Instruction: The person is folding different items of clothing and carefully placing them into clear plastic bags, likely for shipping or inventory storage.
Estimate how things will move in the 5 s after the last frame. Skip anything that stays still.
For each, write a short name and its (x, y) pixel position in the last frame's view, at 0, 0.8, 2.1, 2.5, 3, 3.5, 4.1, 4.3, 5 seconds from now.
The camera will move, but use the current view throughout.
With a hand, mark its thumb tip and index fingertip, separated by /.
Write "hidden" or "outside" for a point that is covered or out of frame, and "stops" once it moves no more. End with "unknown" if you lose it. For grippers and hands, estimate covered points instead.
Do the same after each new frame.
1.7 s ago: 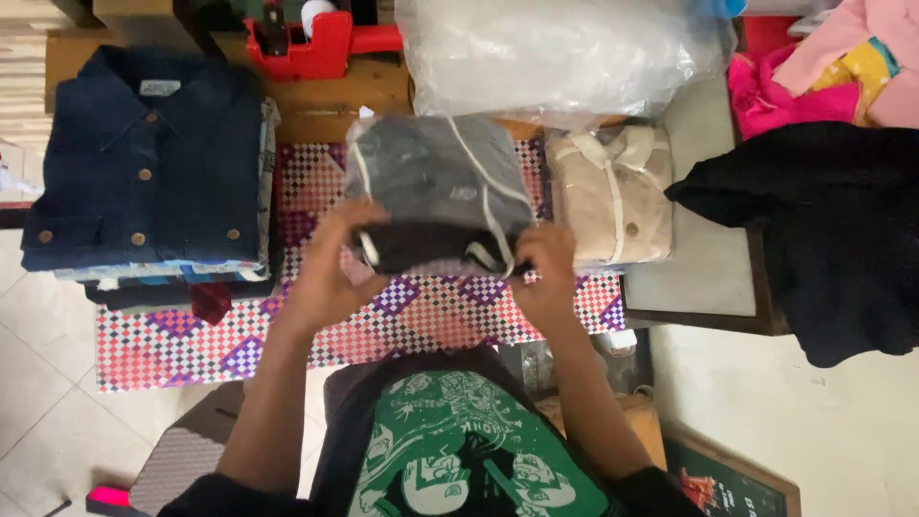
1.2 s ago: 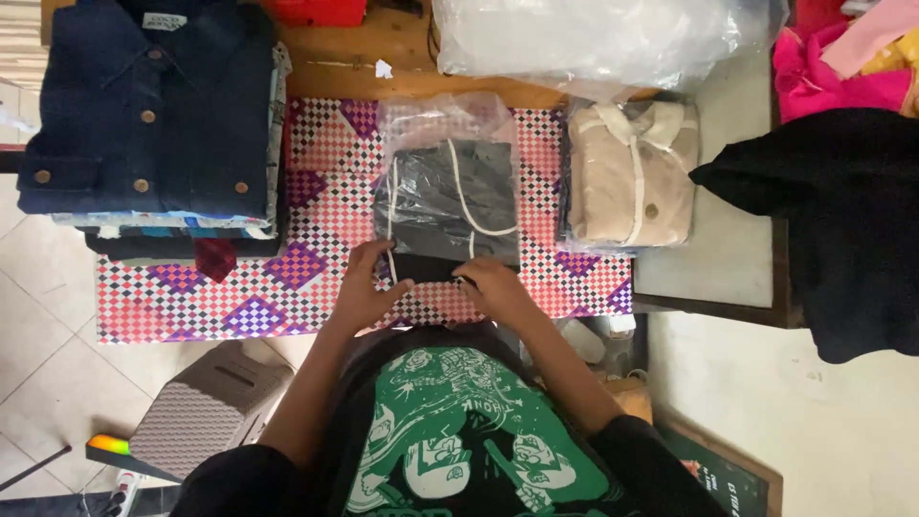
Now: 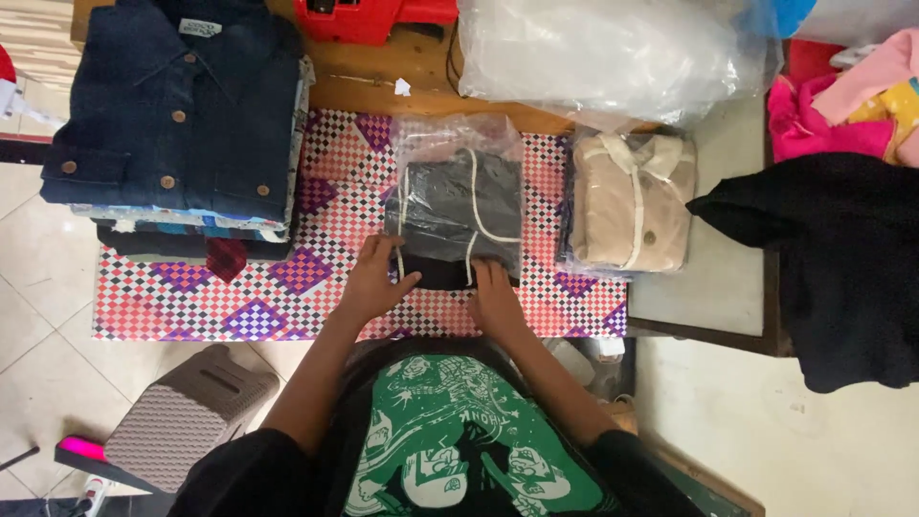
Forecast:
black shirt with white piping: (457, 220) (461, 208) (463, 253) (468, 231) (456, 232) (460, 250) (471, 160) (451, 216) (452, 219)
clear plastic bag: (457, 195) (458, 192) (464, 247) (461, 220) (466, 204) (460, 216) (465, 171) (448, 218) (444, 219)
left hand: (418, 278)/(402, 246) (423, 272)/(417, 279) (361, 244)/(373, 210) (413, 277)/(346, 171) (428, 225)/(404, 192) (412, 209)/(419, 205) (416, 190)/(405, 199) (390, 255)/(382, 277) (403, 228)/(401, 224)
right hand: (477, 293)/(473, 261) (440, 265)/(446, 248) (579, 258)/(577, 230) (573, 239)/(564, 220) (513, 231)/(548, 195) (538, 243)/(540, 208) (569, 197)/(559, 190) (513, 260)/(504, 256) (482, 247)/(478, 247)

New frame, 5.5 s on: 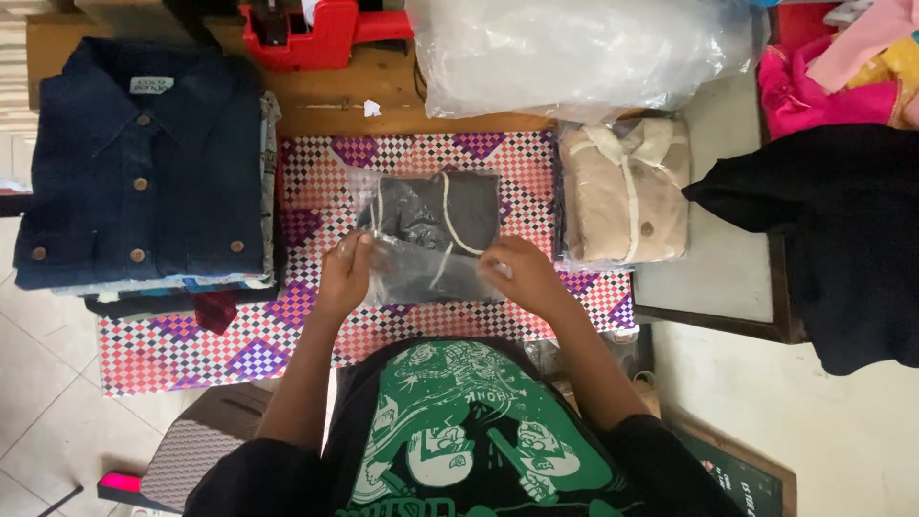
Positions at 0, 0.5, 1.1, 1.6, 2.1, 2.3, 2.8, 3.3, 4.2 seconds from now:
left hand: (365, 237)/(375, 245) (357, 232)/(364, 253) (386, 264)/(363, 267) (359, 248)/(357, 272) (441, 243)/(438, 208) (424, 235)/(422, 200) (426, 230)/(422, 198) (397, 244)/(400, 234) (419, 272)/(385, 258)
right hand: (482, 269)/(477, 261) (484, 249)/(477, 252) (493, 230)/(493, 232) (490, 220)/(490, 227) (462, 212)/(472, 204) (447, 221)/(455, 186) (444, 219)/(453, 186) (459, 237)/(507, 197) (462, 271)/(489, 245)

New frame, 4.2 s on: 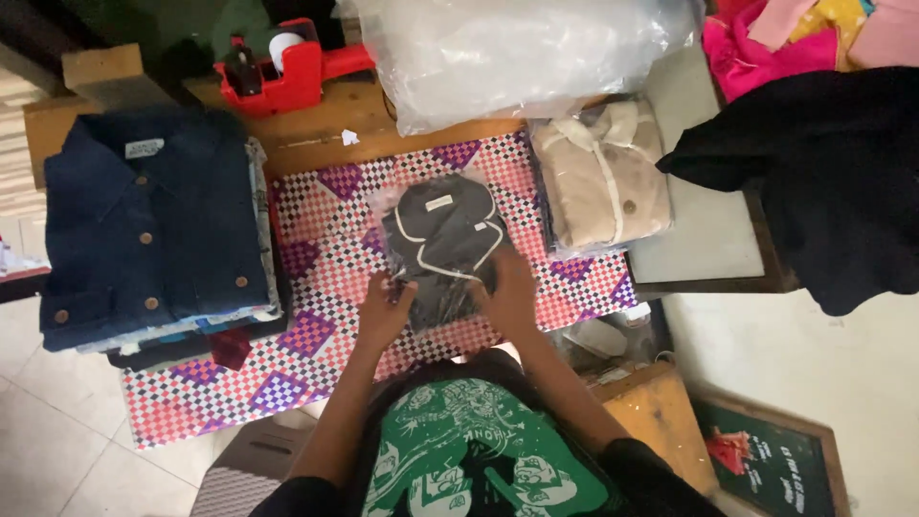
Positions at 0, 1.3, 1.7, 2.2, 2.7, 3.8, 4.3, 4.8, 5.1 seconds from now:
black shirt with white piping: (444, 247) (601, 175) (583, 181) (609, 166) (604, 159) (595, 178) (598, 181) (606, 165) (611, 168)
clear plastic bag: (441, 244) (595, 172) (578, 179) (605, 165) (602, 160) (591, 179) (596, 182) (602, 166) (608, 168)
left hand: (420, 284)/(386, 276) (612, 196)/(572, 172) (602, 197)/(567, 173) (612, 189)/(578, 142) (616, 163)/(597, 125) (628, 144)/(644, 113) (630, 143)/(641, 116) (605, 177)/(607, 154) (503, 209)/(507, 182)
right hand: (460, 276)/(482, 247) (672, 194)/(671, 199) (644, 233)/(652, 216) (662, 227)/(699, 228) (614, 181)/(653, 156) (576, 200)/(629, 164) (584, 195)/(640, 156) (608, 189)/(642, 162) (546, 207)/(549, 189)

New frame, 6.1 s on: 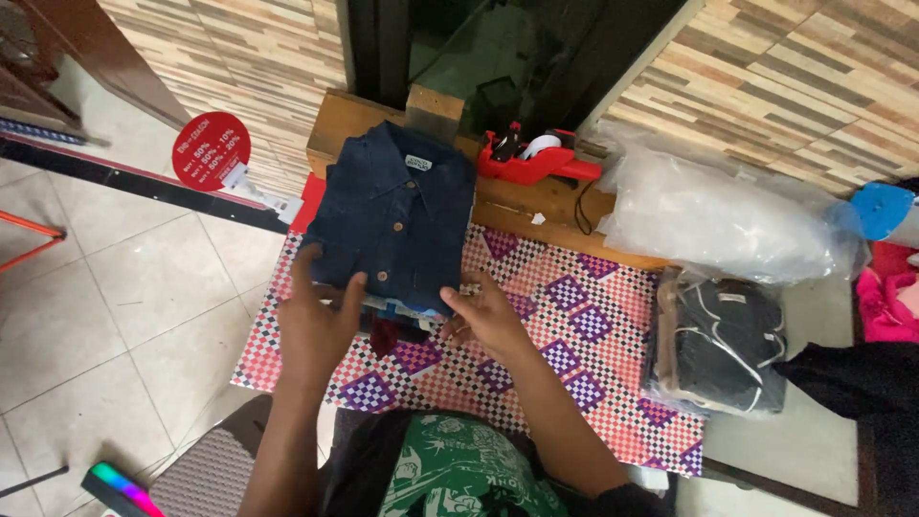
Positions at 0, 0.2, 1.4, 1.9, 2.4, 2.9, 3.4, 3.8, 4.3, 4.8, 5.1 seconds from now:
navy button-up shirt: (392, 223) (394, 211) (524, 379) (543, 336) (549, 335) (563, 343) stops
clear plastic bag with white sticker: hidden hidden hidden hidden hidden hidden hidden hidden (729, 239) (682, 278) (654, 277)
left hand: (359, 275)/(321, 251) (317, 252)/(267, 229) (527, 329)/(491, 330) (506, 343)/(492, 315) (536, 374)/(550, 339) (617, 273)/(605, 253) (725, 182)/(732, 167) (686, 175)/(696, 161) (698, 167)/(702, 151) (672, 274)/(618, 247) (641, 290)/(637, 268)
right hand: (443, 285)/(454, 281) (467, 247)/(454, 275) (568, 421)/(578, 355) (585, 397)/(606, 361) (572, 377)/(576, 340) (650, 275)/(654, 265) (691, 217)/(716, 187) (702, 208)/(698, 200) (787, 266)/(768, 259) (712, 308)/(704, 299) (708, 260)/(720, 237)

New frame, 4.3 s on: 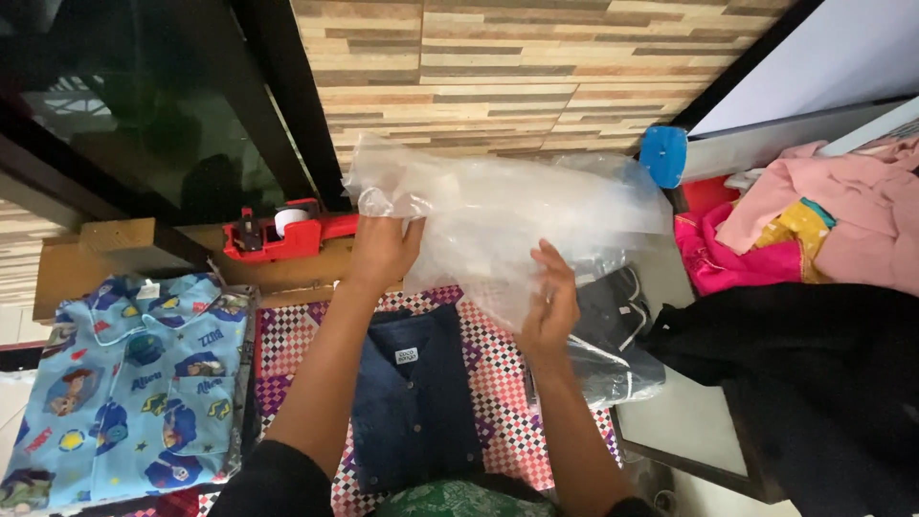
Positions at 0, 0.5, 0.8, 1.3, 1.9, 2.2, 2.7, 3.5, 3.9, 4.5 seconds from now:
clear plastic bag with white sticker: (481, 273) (464, 323) (448, 323) (410, 322) (434, 380) (428, 388) (422, 391) (387, 390) (393, 394) (430, 396)
left hand: (423, 205)/(422, 185) (446, 326)/(403, 304) (436, 345)/(431, 318) (372, 390)/(377, 375) (346, 458)/(351, 426) (338, 455)/(332, 426) (327, 455)/(310, 425) (376, 449)/(317, 406) (342, 450)/(283, 442) (357, 436)/(315, 415)
right hand: (541, 286)/(529, 279) (499, 348)/(487, 341) (498, 283)/(501, 255) (503, 238)/(509, 211) (504, 337)/(525, 309) (492, 413)/(496, 389) (509, 388)/(511, 375) (462, 430)/(472, 420) (401, 488)/(411, 441) (483, 378)/(480, 377)

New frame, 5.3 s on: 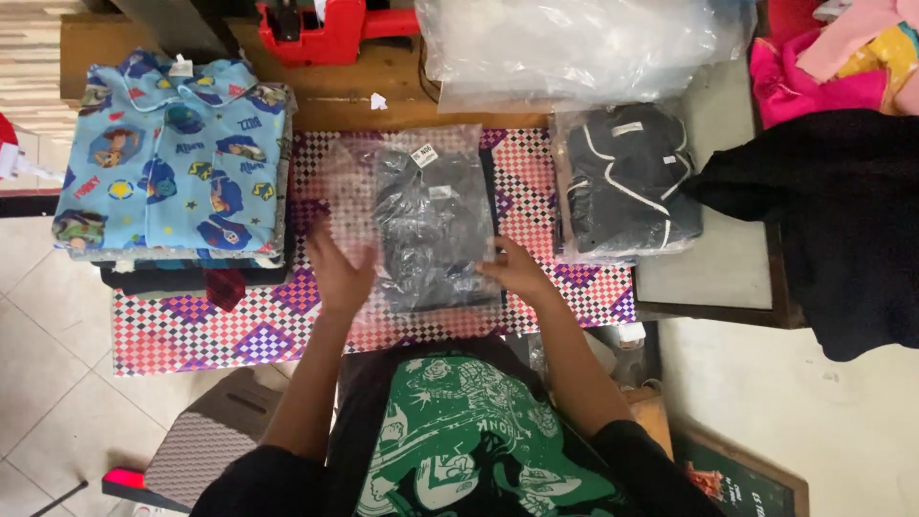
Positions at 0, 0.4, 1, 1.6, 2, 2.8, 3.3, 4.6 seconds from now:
navy button-up shirt: (438, 230) (438, 230) (444, 236) (463, 257) (469, 261) (498, 207) (485, 233) (487, 236)
clear plastic bag with white sticker: (414, 223) (383, 215) (375, 208) (366, 208) (367, 210) (362, 202) (361, 213) (361, 213)
left hand: (375, 249)/(329, 222) (420, 306)/(407, 251) (392, 276)/(390, 250) (387, 253)/(389, 230) (403, 279)/(376, 226) (372, 251)/(367, 239) (445, 278)/(426, 256) (429, 286)/(416, 261)
right hand: (483, 265)/(493, 240) (463, 234)/(458, 224) (447, 202)/(462, 172) (470, 242)/(506, 188) (475, 238)/(495, 203) (483, 265)/(475, 251) (520, 278)/(537, 268) (520, 302)/(537, 283)

